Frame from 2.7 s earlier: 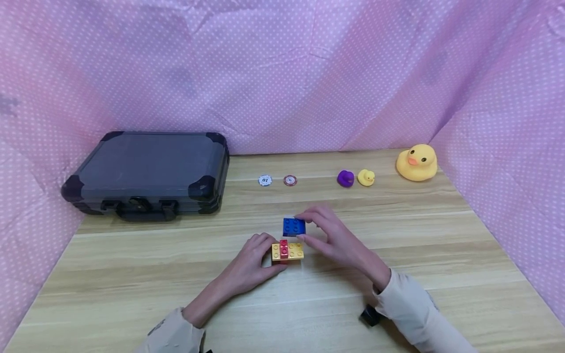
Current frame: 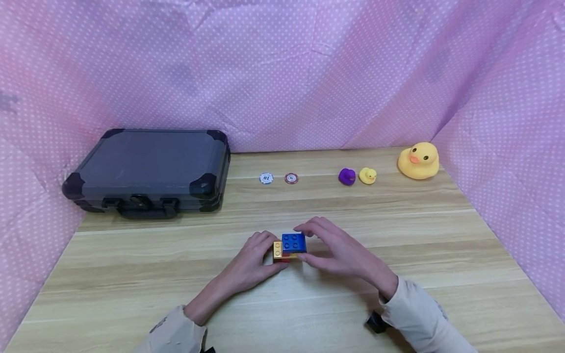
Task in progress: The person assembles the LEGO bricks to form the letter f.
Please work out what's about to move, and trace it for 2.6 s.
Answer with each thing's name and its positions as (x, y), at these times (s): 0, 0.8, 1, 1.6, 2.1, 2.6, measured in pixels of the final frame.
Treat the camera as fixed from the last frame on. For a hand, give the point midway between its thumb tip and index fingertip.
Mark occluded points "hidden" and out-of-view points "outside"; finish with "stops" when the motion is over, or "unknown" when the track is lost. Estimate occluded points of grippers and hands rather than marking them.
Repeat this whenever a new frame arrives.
blue curved LEGO brick: (294, 243) (294, 243) (294, 242) (292, 230) (291, 218) (291, 212)
yellow and red LEGO assembly: (285, 255) (286, 255) (286, 255) (285, 246) (285, 237) (287, 230)
left hand: (283, 258) (283, 254) (278, 252) (272, 244) (273, 234) (274, 228)
right hand: (296, 247) (300, 254) (300, 254) (297, 246) (296, 235) (296, 229)

